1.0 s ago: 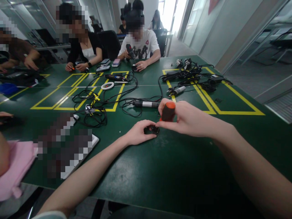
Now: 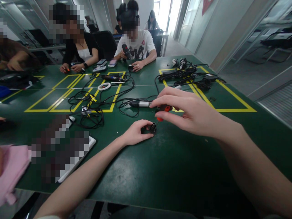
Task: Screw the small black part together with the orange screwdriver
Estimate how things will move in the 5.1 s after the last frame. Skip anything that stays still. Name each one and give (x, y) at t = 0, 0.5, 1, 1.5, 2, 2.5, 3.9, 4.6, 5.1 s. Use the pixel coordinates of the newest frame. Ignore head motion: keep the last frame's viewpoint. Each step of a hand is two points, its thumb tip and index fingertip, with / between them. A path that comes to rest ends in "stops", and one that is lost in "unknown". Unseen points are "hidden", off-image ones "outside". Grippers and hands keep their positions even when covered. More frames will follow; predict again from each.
orange and black screwdriver: (162, 113) (161, 111) (161, 110) (161, 111) (159, 114) (158, 116) (156, 111) (158, 113) (158, 115)
right hand: (156, 115)/(148, 110) (158, 112)/(153, 111) (164, 107)/(149, 108) (161, 104)/(148, 99) (156, 105)/(147, 110) (154, 109)/(147, 115) (156, 106)/(143, 107) (155, 105)/(151, 109) (155, 107)/(150, 111)

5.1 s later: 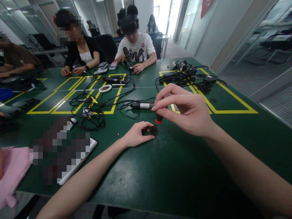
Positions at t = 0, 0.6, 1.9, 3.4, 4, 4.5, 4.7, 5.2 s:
orange and black screwdriver: (159, 117) (161, 117) (165, 111) (163, 111) (167, 112) (166, 111) stops
right hand: (156, 109)/(151, 113) (160, 112)/(145, 112) (157, 111)/(155, 111) (160, 112)/(157, 109) stops

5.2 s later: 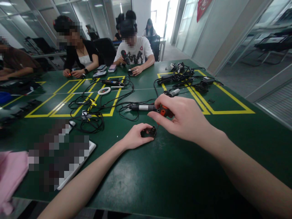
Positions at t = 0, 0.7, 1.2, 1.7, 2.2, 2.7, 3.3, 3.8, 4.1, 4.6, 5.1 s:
orange and black screwdriver: (163, 113) (156, 116) (160, 114) (159, 116) (165, 113) (166, 116) (164, 113) stops
right hand: (151, 112)/(156, 112) (152, 110)/(149, 105) (157, 105)/(153, 116) (158, 98)/(155, 115) (171, 90)/(164, 110) (165, 100)/(165, 111) (165, 93)/(163, 116) (165, 96)/(162, 115) (170, 90)/(162, 113) (167, 92)/(160, 113) (169, 91)/(163, 120)

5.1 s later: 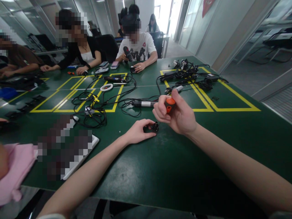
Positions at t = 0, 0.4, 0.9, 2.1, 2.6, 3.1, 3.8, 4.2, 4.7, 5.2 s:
orange and black screwdriver: (168, 106) (168, 108) (169, 107) (168, 108) (166, 108) (167, 108) (169, 109) (171, 109) (181, 103) (164, 115)
left hand: (155, 135)/(157, 126) (156, 135)/(157, 126) (155, 135)/(157, 126) (156, 135)/(158, 127) (156, 135)/(158, 126) (156, 135)/(157, 127) (156, 135)/(158, 127) (156, 135)/(157, 126) (155, 135)/(156, 130) (149, 131)/(147, 134)
right hand: (174, 83)/(166, 114) (174, 90)/(165, 109) (174, 82)/(166, 111) (177, 90)/(163, 108) (172, 92)/(162, 107) (175, 87)/(163, 112) (188, 83)/(159, 106) (193, 82)/(164, 112) (216, 67)/(173, 105) (151, 120)/(157, 119)

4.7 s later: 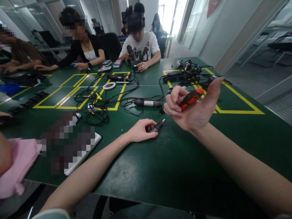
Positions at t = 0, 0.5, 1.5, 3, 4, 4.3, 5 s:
orange and black screwdriver: (186, 102) (167, 115) (164, 133) (176, 124) (179, 113) (169, 108) (163, 108)
small black part: (156, 128) (154, 130) (150, 130) (155, 128) stops
left hand: (157, 134)/(157, 129) (151, 131)/(149, 133) (151, 132)/(147, 135) (160, 142)/(159, 128) (159, 136)/(155, 130) (158, 137)/(158, 127) (157, 135)/(156, 128)
right hand: (225, 67)/(178, 104) (154, 119)/(160, 118) (155, 137)/(154, 134) (166, 124)/(167, 124) (174, 106)/(167, 107) (161, 99)/(157, 96) (155, 104)/(153, 98)

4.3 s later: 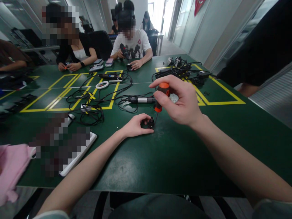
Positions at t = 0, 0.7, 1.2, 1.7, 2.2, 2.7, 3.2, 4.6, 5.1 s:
orange and black screwdriver: (160, 102) (155, 102) (157, 106) (158, 107) (157, 106) (159, 107) (158, 107) (156, 103) (155, 106)
left hand: (154, 132)/(153, 122) (152, 130)/(151, 124) (150, 128)/(152, 123) (146, 125)/(152, 121) (147, 125)/(150, 123) (146, 126)/(149, 122) (147, 128)/(149, 122) (149, 129)/(150, 122) (147, 127)/(150, 121)
right hand: (152, 93)/(149, 91) (147, 99)/(146, 93) (150, 96)/(150, 100) (146, 100)/(154, 100) (154, 97)/(148, 101) (146, 98)/(160, 104) (146, 100)/(146, 102) (144, 104)/(146, 95) (148, 96)/(147, 98)

